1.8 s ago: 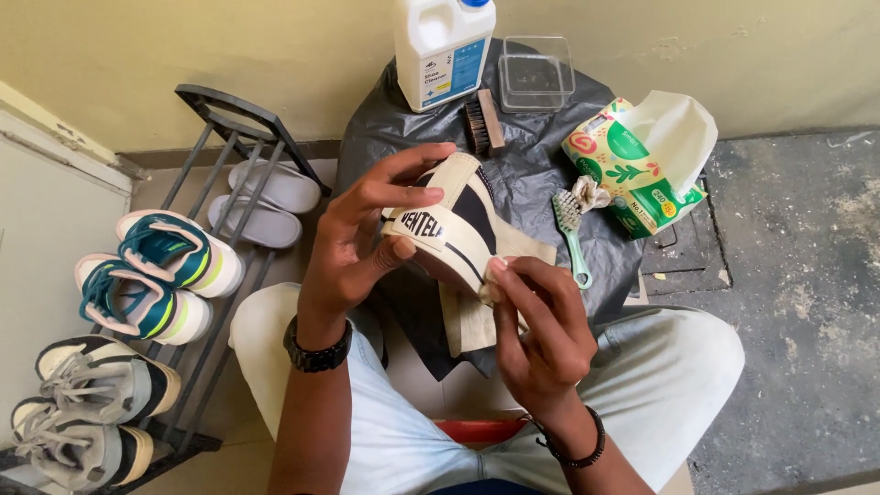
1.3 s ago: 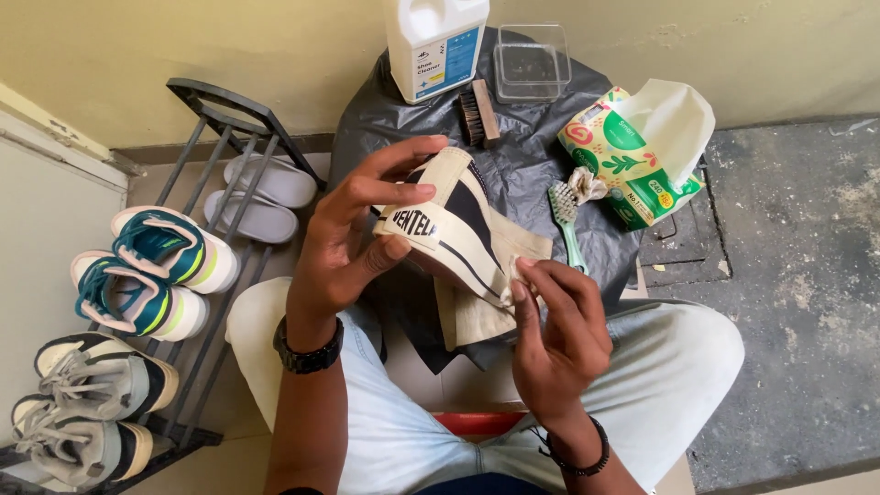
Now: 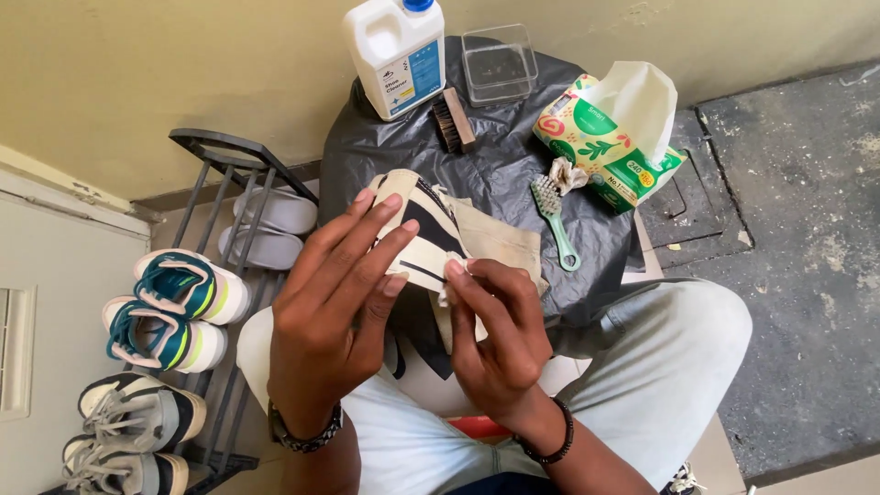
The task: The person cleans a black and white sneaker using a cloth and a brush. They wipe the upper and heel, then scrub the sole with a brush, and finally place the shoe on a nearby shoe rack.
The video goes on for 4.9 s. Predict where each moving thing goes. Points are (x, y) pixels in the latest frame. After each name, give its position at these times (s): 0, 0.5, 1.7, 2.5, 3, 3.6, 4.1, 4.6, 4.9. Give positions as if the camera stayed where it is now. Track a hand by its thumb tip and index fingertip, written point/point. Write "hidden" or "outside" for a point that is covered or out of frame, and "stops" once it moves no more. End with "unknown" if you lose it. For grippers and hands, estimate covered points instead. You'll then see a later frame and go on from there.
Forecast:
black and white sneaker with red sole: (417, 234) (447, 233) (438, 249) (481, 273) (483, 267) (459, 275) (450, 272) (441, 273) (439, 267)
crumpled white tissue: (452, 275) (494, 278) (533, 295) (538, 280) (523, 266) (506, 251) stops
left hand: (393, 273)/(412, 228) (433, 267)/(448, 227) (410, 280)/(409, 230) (496, 349)/(464, 234) (541, 359)/(541, 356) (487, 367)/(501, 375) (474, 395)/(460, 371) (395, 298)/(390, 290) (390, 297)/(388, 292)
right hand: (456, 283)/(456, 267) (505, 282)/(504, 266) (545, 293)/(540, 268) (548, 281)/(540, 266) (537, 281)/(511, 278) (498, 320)/(499, 296) (502, 318)/(509, 300) (486, 316)/(475, 308) (455, 293)/(458, 296)

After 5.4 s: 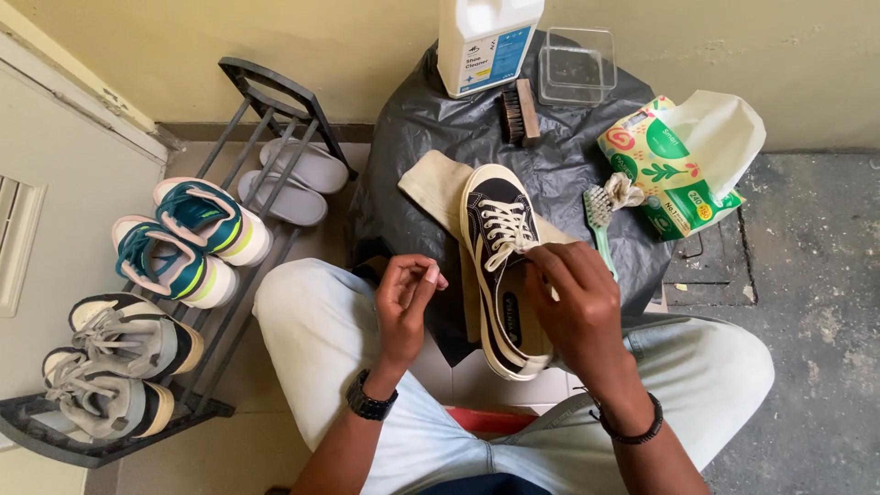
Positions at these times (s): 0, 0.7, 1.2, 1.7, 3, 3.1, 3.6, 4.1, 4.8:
black and white sneaker with red sole: (505, 271) (568, 264) (523, 272) (507, 274) (472, 245) (467, 248) (473, 251) (479, 258) (475, 273)
mint green scrub brush: (601, 228) (601, 228) (601, 228) (601, 228) (601, 228) (602, 232) (605, 233) (615, 240) (587, 229)
left hand: (431, 272)/(431, 265) (463, 221)/(511, 195) (443, 206)/(470, 180) (450, 192)/(496, 173) (425, 189)/(451, 177) (417, 188)/(440, 176) (424, 196)/(451, 183) (434, 203)/(476, 195) (438, 217)/(484, 204)
right hand: (534, 256)/(525, 257) (650, 257)/(652, 233) (566, 302)/(570, 287) (567, 268)/(574, 227) (612, 248)/(617, 246) (604, 255)/(620, 255) (617, 251)/(617, 244) (615, 246)/(623, 232) (597, 223)/(591, 229)

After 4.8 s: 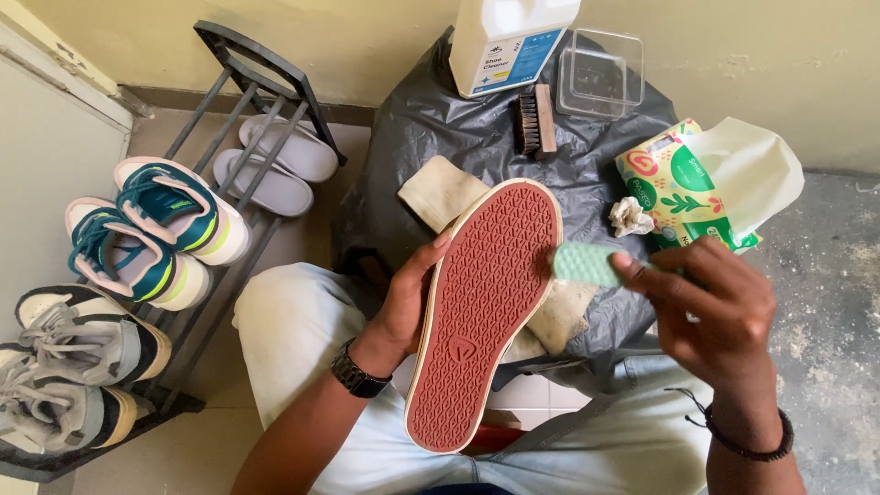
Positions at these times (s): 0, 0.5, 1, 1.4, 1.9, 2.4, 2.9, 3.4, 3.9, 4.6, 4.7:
black and white sneaker with red sole: (484, 309) (486, 309) (485, 315) (489, 318) (499, 323) (486, 304) (477, 298) (476, 297) (476, 297) (481, 322) (479, 323)
mint green scrub brush: (612, 268) (609, 282) (625, 260) (632, 268) (659, 191) (638, 59) (622, 61) (629, 60) (632, 133) (541, 226) (541, 225)
left hand: (445, 241)/(496, 226) (448, 236)/(501, 227) (451, 243)/(501, 230) (459, 244)/(512, 229) (474, 256)/(525, 236) (457, 229)/(508, 212) (448, 221)/(499, 201) (447, 221)/(497, 200) (438, 214)/(492, 210) (451, 237)/(498, 228) (449, 238)/(496, 227)
right hand: (628, 267)/(620, 274) (638, 275)/(612, 282) (633, 260)/(631, 275) (650, 259)/(635, 275) (660, 191)/(664, 214) (659, 70)/(645, 52) (643, 71)/(631, 60) (653, 74)/(636, 58) (653, 155)/(644, 122) (562, 226)/(538, 222) (567, 225)/(541, 219)

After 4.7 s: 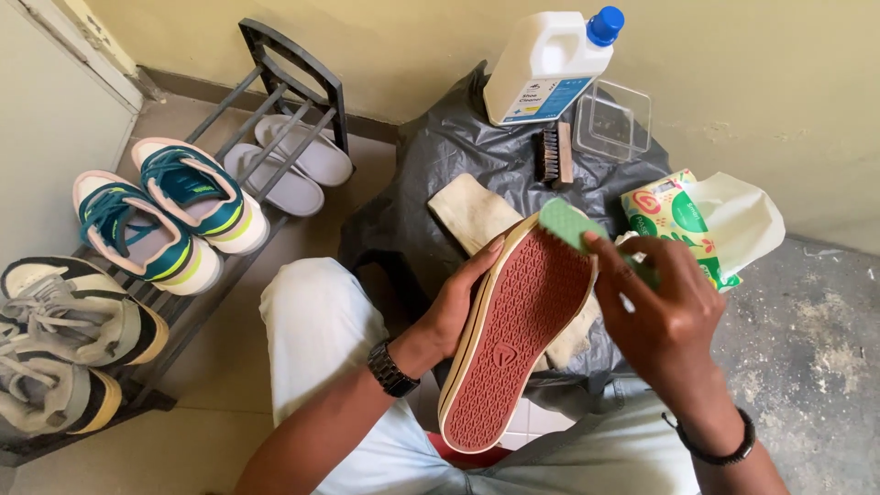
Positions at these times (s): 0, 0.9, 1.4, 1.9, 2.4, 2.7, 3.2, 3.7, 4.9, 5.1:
mint green scrub brush: (595, 241) (580, 245) (590, 243) (552, 283) (605, 227) (543, 296) (518, 351) (518, 342) (549, 287) (504, 370)
left hand: (498, 247)/(537, 242) (495, 243)/(537, 236) (499, 244)/(535, 236) (493, 240)/(532, 241) (511, 242)/(525, 216) (486, 245)/(494, 230) (493, 238)/(527, 242) (493, 241)/(522, 239) (500, 242)/(533, 253) (493, 229)/(528, 249)
right hand: (607, 246)/(590, 237) (581, 256)/(579, 242) (596, 258)/(589, 244) (561, 290)/(554, 280) (624, 242)/(601, 229) (561, 305)/(540, 305) (532, 363)/(516, 351) (533, 355)/(521, 346) (554, 289)/(547, 283) (516, 387)/(501, 368)

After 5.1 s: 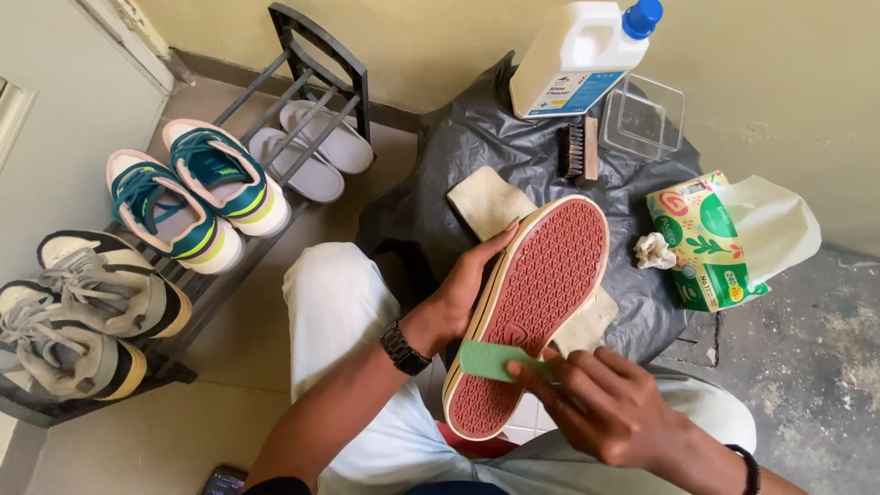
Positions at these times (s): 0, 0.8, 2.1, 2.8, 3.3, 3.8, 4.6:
black and white sneaker with red sole: (525, 313) (515, 281) (518, 268) (517, 268) (520, 275) (514, 268) (510, 275)
mint green scrub brush: (520, 367) (667, 322) (715, 351) (754, 355) (720, 224) (693, 266) (687, 289)
crumpled white tissue: hidden hidden (608, 306) (608, 306) (608, 306) (608, 306) (627, 319)
left hand: (516, 226)/(550, 248) (494, 194)/(532, 202) (499, 185)/(520, 182) (503, 185)/(521, 179) (509, 192)/(530, 195) (493, 187)/(514, 183) (484, 193)/(505, 187)
right hand: (531, 385)/(517, 365) (556, 302)/(550, 288) (533, 341)/(530, 342) (542, 315)/(548, 317) (591, 213)/(576, 213) (659, 275)/(659, 270) (593, 309)/(586, 296)

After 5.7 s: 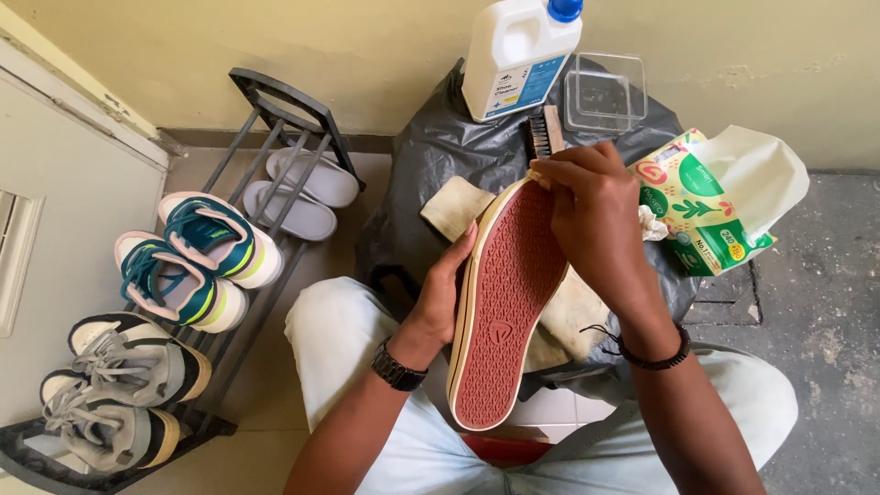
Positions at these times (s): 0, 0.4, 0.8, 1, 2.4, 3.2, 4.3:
black and white sneaker with red sole: (506, 302) (499, 304) (493, 304) (490, 306) (472, 270) (477, 279) (461, 272)
crumpled white tissue: (538, 177) (517, 180) (473, 225) (462, 247) (473, 433) (583, 310) (604, 280)
left hand: (477, 229)/(497, 220) (479, 221)/(493, 210) (478, 220)/(500, 215) (470, 221)/(492, 222) (414, 200)/(460, 187) (420, 211)/(445, 203) (427, 224)/(456, 217)
right hand: (547, 174)/(534, 169) (520, 186)/(511, 181) (485, 231)/(473, 230) (474, 257)/(464, 257) (498, 438)/(474, 436) (592, 332)/(591, 293) (560, 344)/(550, 326)

